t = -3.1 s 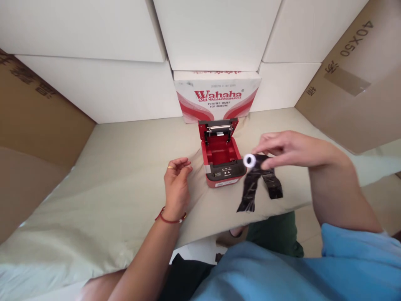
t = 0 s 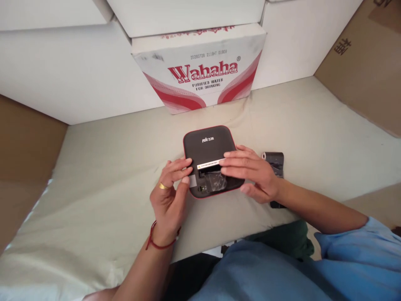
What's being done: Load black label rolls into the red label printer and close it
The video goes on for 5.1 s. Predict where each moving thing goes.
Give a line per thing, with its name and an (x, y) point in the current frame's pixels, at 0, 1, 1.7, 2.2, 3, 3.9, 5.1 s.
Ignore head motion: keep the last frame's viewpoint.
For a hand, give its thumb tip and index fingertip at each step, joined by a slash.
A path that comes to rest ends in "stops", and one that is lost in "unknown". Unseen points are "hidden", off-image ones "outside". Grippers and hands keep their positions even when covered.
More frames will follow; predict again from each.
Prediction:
black label roll with white core: (214, 180) (214, 179) (212, 159) (216, 162) (243, 211) stops
black label roll with white core: (274, 164) (274, 164) (274, 164) (274, 164) (275, 165) (217, 156) (208, 160)
left hand: (186, 177)/(191, 173) (193, 179)/(177, 146) (197, 179)/(192, 156) (198, 178)/(192, 158) (196, 177)/(193, 158) (197, 176)/(192, 161) (215, 194)/(223, 189)
right hand: (238, 190)/(218, 175) (238, 197)/(228, 188) (220, 151)/(219, 152) (225, 162)/(218, 152) (276, 153)/(272, 148) (219, 152)/(214, 148) (234, 100)/(234, 106)

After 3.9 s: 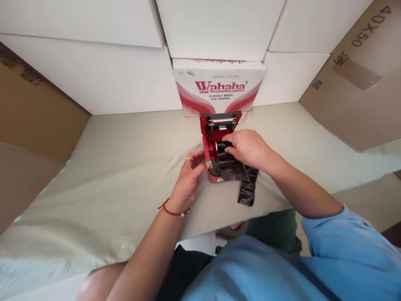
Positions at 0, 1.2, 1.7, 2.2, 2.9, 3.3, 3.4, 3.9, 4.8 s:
black label roll with white core: (224, 151) (221, 150) (226, 161) (227, 164) (225, 167) (227, 165) (226, 166) (222, 153) (268, 156)
left hand: (210, 163)/(205, 153) (225, 176)/(233, 171) (225, 176)/(232, 171) (203, 164)/(202, 140) (208, 161)/(204, 147) (207, 163)/(188, 138) (207, 163)/(188, 138) (208, 163)/(203, 149) (194, 151)/(178, 173)
right hand: (228, 147)/(223, 144) (248, 107)/(245, 112) (250, 127)/(232, 133) (246, 152)/(233, 149) (245, 176)/(230, 170) (245, 180)/(233, 174) (243, 181)/(234, 173) (229, 143)/(226, 150) (268, 153)/(267, 150)

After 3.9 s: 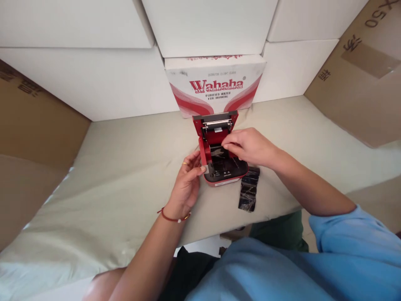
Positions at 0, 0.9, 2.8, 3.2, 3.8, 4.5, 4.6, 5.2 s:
black label roll with white core: (251, 180) (251, 180) (216, 154) (218, 155) (222, 168) (222, 163) (222, 163) (223, 169)
black label roll with white core: (220, 156) (268, 158) (270, 187) stops
left hand: (205, 167)/(200, 152) (189, 156)/(175, 178) (226, 184)/(232, 179) (233, 189)/(242, 175) (232, 189)/(244, 177) (196, 171)/(213, 161) (196, 168)/(212, 162) (204, 166)/(186, 142)
right hand: (226, 146)/(224, 152) (269, 156)/(267, 151) (218, 151)/(216, 150) (247, 103)/(235, 100) (249, 145)/(232, 147) (244, 158)/(231, 157) (244, 161)/(229, 156) (246, 188)/(229, 176)

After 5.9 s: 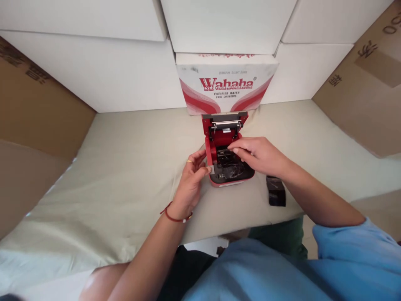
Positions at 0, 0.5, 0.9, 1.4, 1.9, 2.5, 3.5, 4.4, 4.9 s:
black label roll with white core: (226, 157) (226, 154) (273, 165) (257, 189) stops
black label roll with white core: (275, 186) (275, 186) (275, 186) (275, 186) (276, 172) (227, 155) (225, 155) (231, 167) (233, 166)
left hand: (211, 166)/(206, 152) (211, 164)/(207, 155) (210, 164)/(206, 156) (209, 163)/(205, 156) (210, 163)/(206, 157) (207, 166)/(198, 158) (229, 183)/(238, 175) (228, 183)/(238, 175) (210, 176)/(207, 158)
right hand: (234, 150)/(225, 152) (228, 152)/(224, 148) (273, 169)/(264, 162) (276, 156)/(272, 154) (274, 167)/(270, 163) (230, 153)/(224, 147) (251, 108)/(245, 106) (252, 159)/(237, 151) (250, 159)/(235, 156)

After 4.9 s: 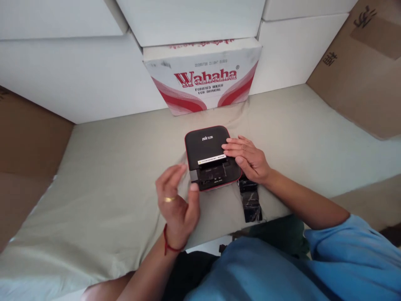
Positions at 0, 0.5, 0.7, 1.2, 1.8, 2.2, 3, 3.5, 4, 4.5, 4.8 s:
black label roll with white core: (249, 191) (249, 191) (249, 191) (249, 191) (249, 191) (249, 191) (250, 194) (211, 155) (211, 156) (204, 160) (208, 157)
black label roll with white core: (214, 172) (214, 172) (214, 172) (214, 172) (208, 155) (272, 145) (267, 159) stops
left hand: (194, 184)/(186, 166) (195, 174)/(177, 150) (195, 174)/(173, 147) (197, 173)/(188, 155) (197, 171)/(186, 155) (197, 171)/(189, 157) (198, 171)/(190, 160) (197, 172)/(190, 159) (199, 172)/(191, 159) (196, 170)/(189, 160) (208, 189)/(207, 178)
right hand: (236, 160)/(221, 158) (248, 172)/(229, 156) (250, 170)/(231, 157) (219, 146)/(213, 150) (217, 151)/(215, 147) (273, 138)/(270, 140) (251, 190)/(244, 186) (215, 152)/(210, 148) (211, 149)/(208, 148) (227, 192)/(210, 186) (232, 193)/(216, 185)

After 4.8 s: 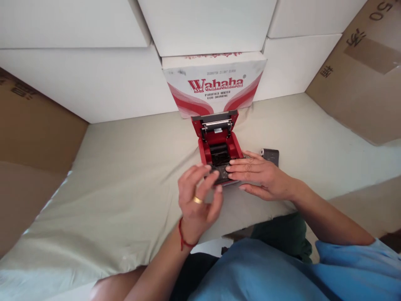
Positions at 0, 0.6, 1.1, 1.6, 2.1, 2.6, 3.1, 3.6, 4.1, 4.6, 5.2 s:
black label roll with white core: (219, 154) (219, 154) (227, 162) (227, 162) (227, 169) (222, 156) (221, 155) (223, 152) (266, 187) (253, 187) (253, 187)
black label roll with white core: (270, 157) (270, 157) (270, 157) (270, 157) (270, 157) (270, 157) (270, 157) (270, 157) (270, 157) (270, 161) (234, 159)
left hand: (218, 184)/(220, 172) (226, 188)/(243, 175) (220, 184)/(225, 166) (201, 170)/(212, 157) (207, 169)/(182, 141) (210, 167)/(183, 141) (210, 168)/(201, 154) (208, 168)/(198, 153) (207, 167)/(199, 154) (207, 166)/(201, 156) (208, 167)/(202, 157)
right hand: (240, 188)/(225, 181) (239, 105)/(221, 112) (244, 154)/(228, 155) (243, 160)/(228, 157) (245, 181)/(230, 174) (241, 187)/(230, 177) (227, 148)/(221, 152) (227, 151)/(223, 146) (268, 188)/(263, 183) (269, 155)/(265, 150) (242, 156)/(235, 149)

